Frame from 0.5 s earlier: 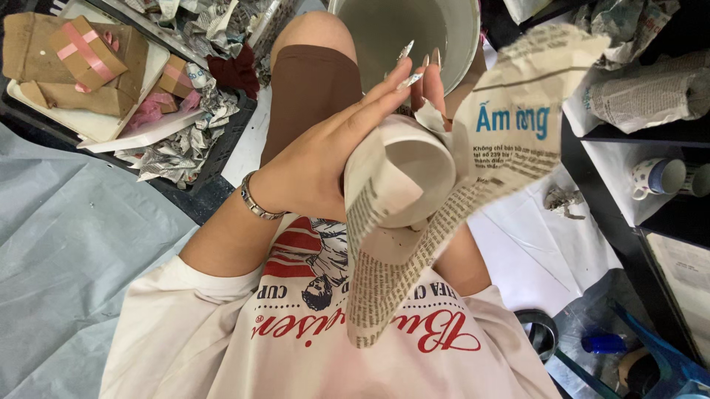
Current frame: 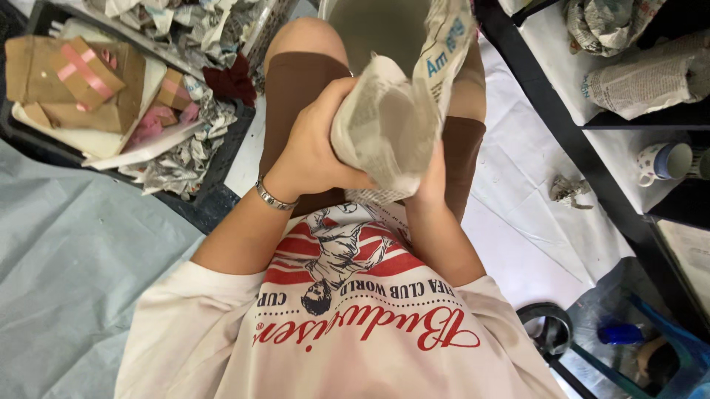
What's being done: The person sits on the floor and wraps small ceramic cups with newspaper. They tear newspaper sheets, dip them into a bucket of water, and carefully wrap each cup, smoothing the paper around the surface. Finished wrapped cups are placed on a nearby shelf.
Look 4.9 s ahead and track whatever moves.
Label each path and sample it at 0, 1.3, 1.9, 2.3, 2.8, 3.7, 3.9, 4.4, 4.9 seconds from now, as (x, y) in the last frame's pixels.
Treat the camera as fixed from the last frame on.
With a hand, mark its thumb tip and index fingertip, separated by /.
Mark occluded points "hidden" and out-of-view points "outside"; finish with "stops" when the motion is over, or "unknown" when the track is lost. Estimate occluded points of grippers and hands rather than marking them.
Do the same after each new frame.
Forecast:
white ceramic mug: (393, 131) (366, 126) (566, 3) hidden hidden hidden hidden hidden hidden
newspaper sheet with blue headline: (402, 111) (302, 104) (220, 16) (211, 23) (235, 9) (409, 79) (413, 78) (407, 51) (327, 7)
blue and white patterned mug: (664, 162) (664, 162) (664, 162) (664, 162) (664, 162) (664, 162) (664, 162) (664, 162) outside
left hand: (374, 178)/(366, 84) (306, 114)/(346, 102) (286, 79)/(325, 74) (282, 78)/(324, 77) (290, 76)/(328, 77) (318, 73)/(356, 100) (358, 127)/(359, 112) (359, 111)/(361, 107) (347, 115)/(348, 113)
right hand: (421, 117)/(395, 79) (358, 182)/(362, 163) (519, 39)/(524, 44) (532, 11)/(540, 9) (488, 18)/outside (456, 140)/(456, 132) (445, 149)/(448, 140) (535, 209)/(544, 203) (594, 222)/(602, 232)

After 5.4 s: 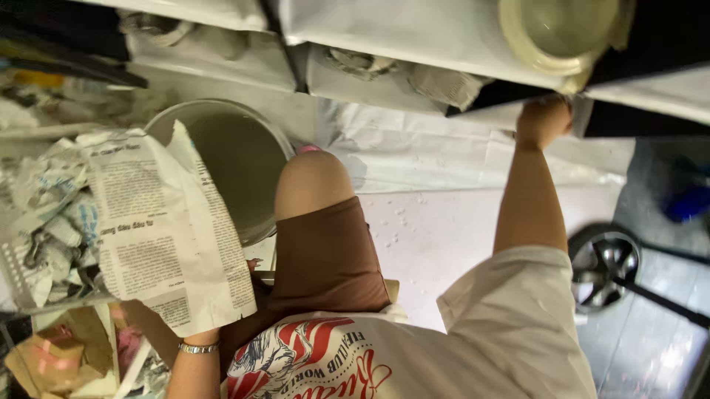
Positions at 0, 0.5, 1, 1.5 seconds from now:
newspaper sheet with blue headline: (166, 227) (179, 259) (199, 258) (241, 298)
blue and white patterned mug: (531, 107) (501, 103) (291, 166) (108, 382)
left hand: (242, 262)/(245, 254) (230, 298)/(232, 285) (227, 303)/(204, 298) (228, 310)/(183, 306)
right hand: (540, 102)/(540, 109) (535, 80)/(538, 74) (350, 148)/(343, 119) (239, 285)/(229, 276)

